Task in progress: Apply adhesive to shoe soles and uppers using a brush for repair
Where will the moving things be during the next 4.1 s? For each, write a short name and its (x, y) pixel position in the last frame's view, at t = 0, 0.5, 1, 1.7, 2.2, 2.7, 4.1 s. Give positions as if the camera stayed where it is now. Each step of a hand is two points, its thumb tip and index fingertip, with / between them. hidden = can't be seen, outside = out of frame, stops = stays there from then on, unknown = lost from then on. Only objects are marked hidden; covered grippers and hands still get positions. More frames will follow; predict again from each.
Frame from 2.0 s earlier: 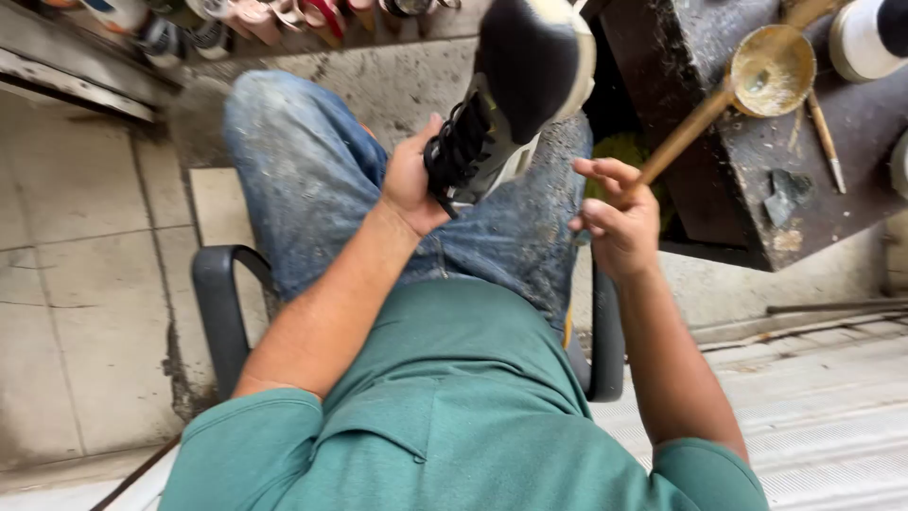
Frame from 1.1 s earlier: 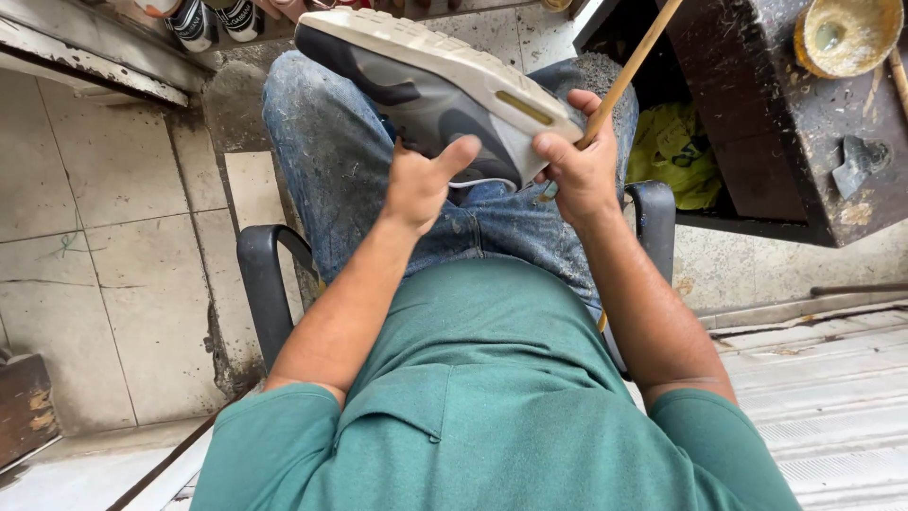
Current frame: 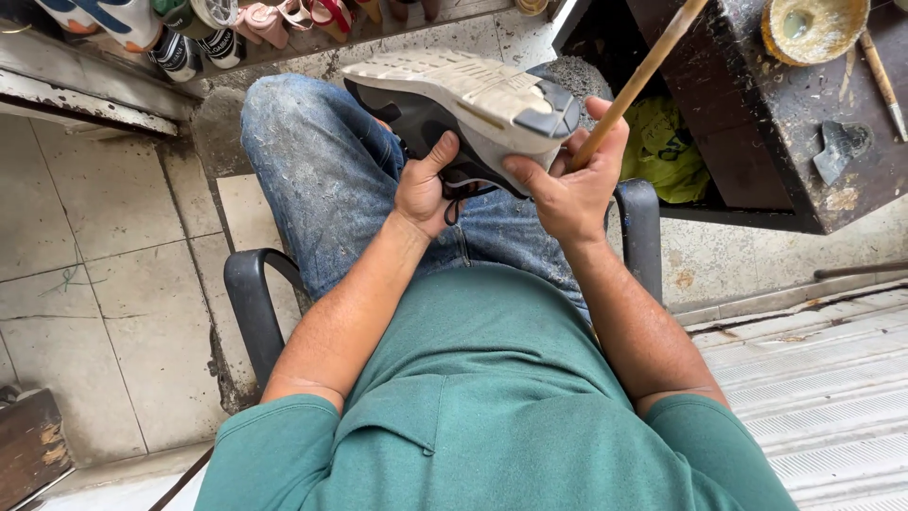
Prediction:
gray and black sneaker: (461, 116) (466, 131) (437, 112) (458, 109) (470, 103) outside outside
long wooden-handled brush: (638, 82) (635, 93) (653, 101) (652, 89) (623, 85) (640, 64) outside
left hand: (452, 137)/(464, 120) (449, 130)/(461, 133) (449, 154)/(441, 121) (472, 181)/(460, 150) (478, 175)/(455, 109) (499, 114)/(426, 15) outside
right hand: (510, 160)/(586, 108) (548, 162)/(562, 127) (557, 197)/(568, 133) (556, 203)/(568, 148) (531, 224)/(542, 140) (547, 212)/(556, 119) (507, 89)/(504, 48)

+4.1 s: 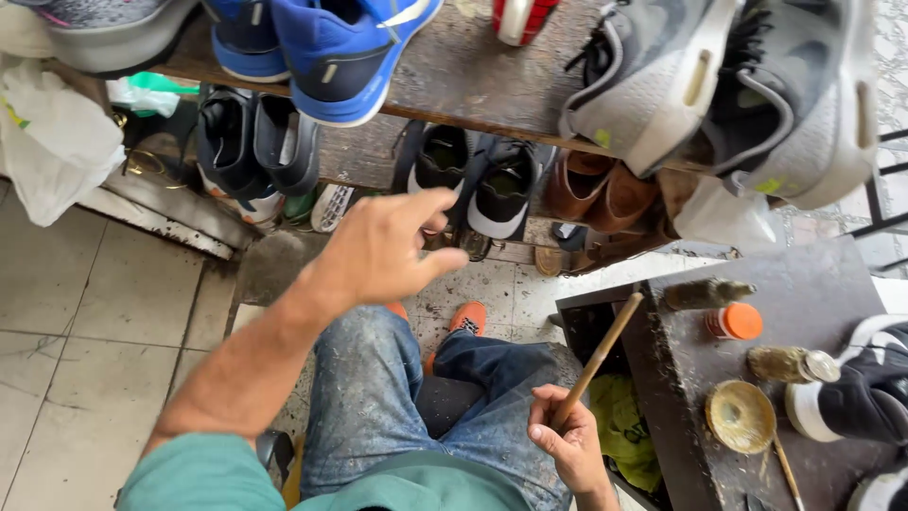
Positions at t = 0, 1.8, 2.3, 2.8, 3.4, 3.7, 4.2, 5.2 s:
long wooden-handled brush: (599, 358) (610, 478) (581, 323) (554, 362) (578, 378) (555, 350) (533, 339) (536, 326)
blue sneaker upper: (343, 45) (308, 83) (442, 288) (363, 352) (353, 364) (409, 358) (427, 409) (408, 406)
blue shoe sole: (366, 97) (366, 123) (514, 318) (471, 351) (492, 401) (496, 354) (468, 404) (461, 417)
left hand: (460, 261)/(455, 199) (252, 87)/(215, 43) (350, 374)/(335, 361) (318, 342)/(304, 343) (287, 336)/(285, 335) (350, 396)/(350, 362) (473, 400)/(440, 294) (434, 407)/(450, 298)
right hand: (532, 428)/(536, 393) (489, 423)/(475, 418) (420, 417)/(457, 305) (500, 468)/(485, 366) (550, 497)/(517, 414) (491, 455)/(494, 373) (467, 432)/(476, 362) (473, 391)/(476, 369)

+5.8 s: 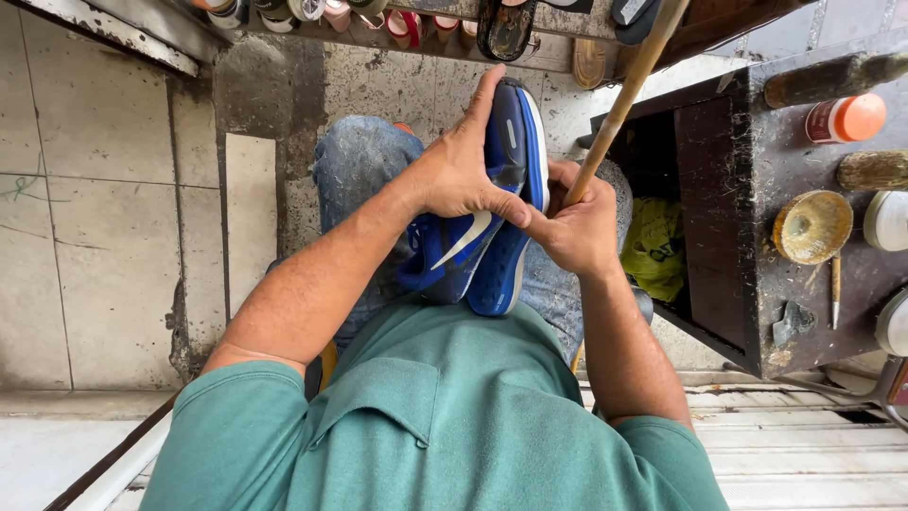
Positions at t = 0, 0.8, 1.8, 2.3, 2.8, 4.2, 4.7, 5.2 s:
long wooden-handled brush: (621, 106) (792, 117) (822, 284) (824, 272) (855, 267) outside outside (851, 388)
blue sneaker upper: (461, 220) (346, 172) hidden hidden hidden hidden hidden hidden
blue shoe sole: (514, 230) (622, 183) (626, 252) (630, 246) (644, 244) (556, 255) (540, 289) (560, 313)
left hand: (531, 224)/(497, 61) (352, 170)/(399, 12) unknown
right hand: (506, 205)/(523, 174) (651, 176)/(659, 154) (666, 261)/(675, 263) (674, 252)/(680, 259) (683, 256)/(698, 223) (834, 248)/(855, 244) (873, 246)/(876, 269) (793, 337)/(821, 346)

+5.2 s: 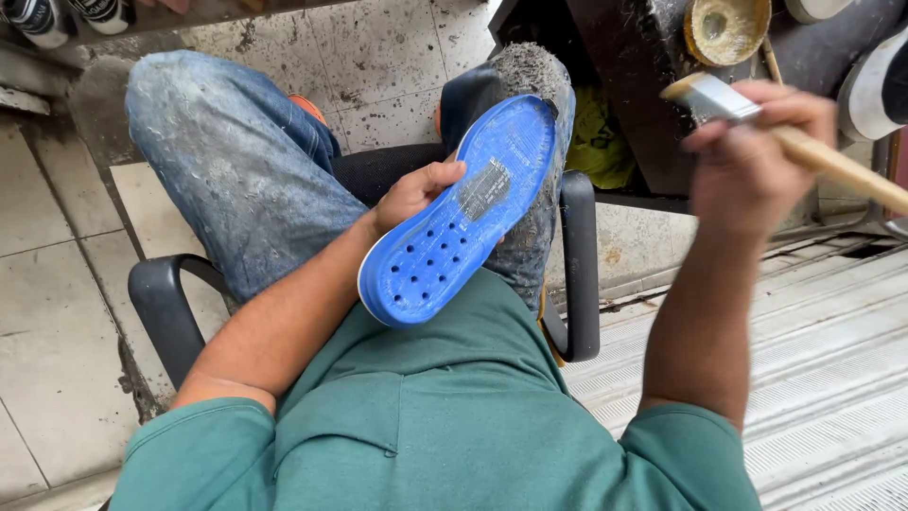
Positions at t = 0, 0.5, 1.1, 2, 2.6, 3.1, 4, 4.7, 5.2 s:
long wooden-handled brush: (809, 150) (718, 199) (688, 227) (726, 209) (713, 141) (685, 119) outside (764, 112) (722, 162)
blue shoe sole: (471, 206) (487, 211) (484, 208) (485, 214) (483, 211) (482, 209) (500, 212) (499, 196) (500, 198)
left hand: (462, 169)/(499, 165) (482, 182)/(508, 154) (475, 182)/(498, 150) (474, 184)/(491, 150) (473, 188)/(497, 155) (471, 186)/(495, 155) (445, 231)/(506, 178) (452, 221)/(494, 163) (465, 228)/(490, 164)
right hand: (727, 124)/(758, 116) (570, 128)/(581, 128) (556, 132)/(570, 137) (578, 124)/(595, 128) (568, 119)/(579, 123) (536, 145)/(549, 141) (739, 20)/(746, 10) (697, 109)/(711, 105) (562, 178)/(577, 182)

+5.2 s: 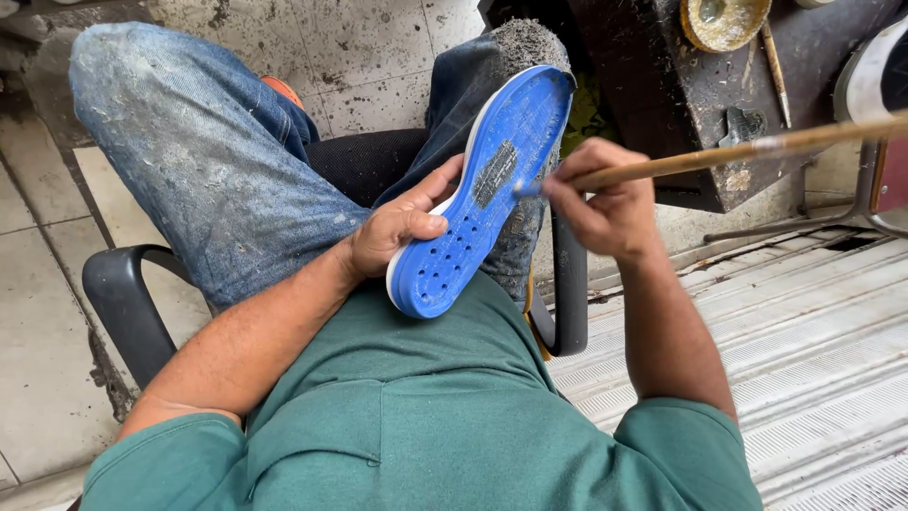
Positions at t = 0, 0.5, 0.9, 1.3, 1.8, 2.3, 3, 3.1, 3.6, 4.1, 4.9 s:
long wooden-handled brush: (717, 156) (723, 111) (731, 128) (712, 208) (900, 131) outside (699, 173) (639, 232) (657, 205) (613, 296) (901, 8)
blue shoe sole: (482, 190) (482, 188) (483, 189) (485, 189) (486, 190) (489, 175) (477, 163) (481, 161) (477, 166) (487, 157) (493, 176)
left hand: (443, 223)/(472, 154) (435, 223)/(477, 156) (438, 224)/(477, 158) (445, 230)/(476, 158) (428, 227)/(471, 181) (415, 208)/(478, 161) (395, 178)/(457, 153) (398, 173)/(456, 147) (396, 177)/(454, 149) (402, 172)/(450, 143) (375, 176)/(461, 157)
right hand: (548, 170)/(564, 175) (575, 126)/(593, 126) (580, 103)/(595, 106) (566, 120)/(578, 128) (779, 24)/(783, 28) outside (619, 146)/(644, 148) (523, 201)/(545, 205) (524, 138)/(529, 152) (464, 220)/(466, 237) outside

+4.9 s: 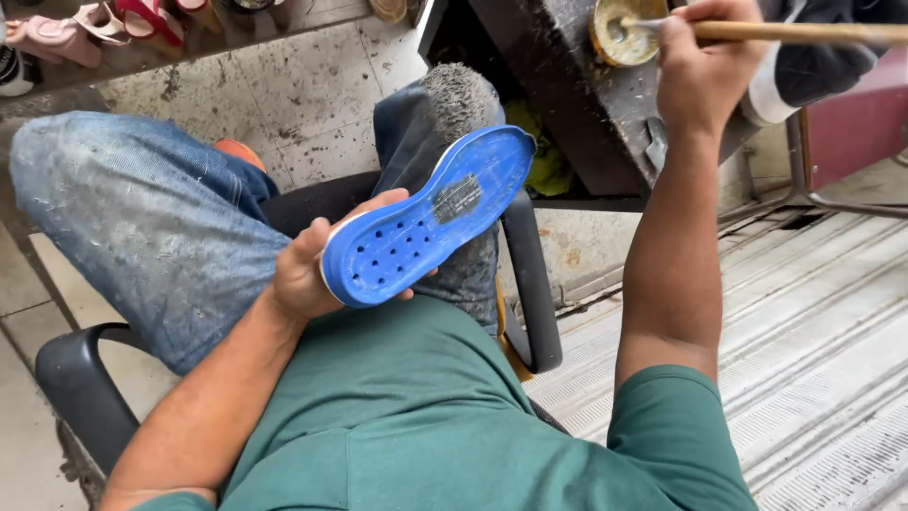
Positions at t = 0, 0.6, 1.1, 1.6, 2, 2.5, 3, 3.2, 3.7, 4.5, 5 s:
long wooden-handled brush: (766, 31) (648, 24) (771, 22) (559, 240) (573, 271) (544, 216) (557, 260) (559, 273) (540, 178) (599, 191) (423, 230)
blue shoe sole: (434, 213) (443, 209) (438, 208) (439, 188) (433, 190) (394, 290) (362, 332) (362, 328) (370, 330) (372, 319) (196, 186)
left hand: (317, 227)/(404, 198) (326, 237)/(399, 190) (376, 310)/(377, 190) (382, 277)/(366, 169) (383, 273)/(366, 157) (240, 128)/(384, 132) (293, 135)/(352, 211) (288, 136)/(340, 221) (304, 140)/(360, 214) (313, 159)/(376, 191) (54, 156)/(224, 82)
right hand: (671, 22)/(685, 21) (661, 9)/(691, 29) outside/(730, 14) (460, 215)/(491, 213) (446, 212)/(476, 213) (374, 237)/(393, 232) (378, 226)/(401, 225) (397, 229)/(413, 233) (424, 216)/(444, 215) (441, 262)/(467, 258) (512, 287)/(498, 265)

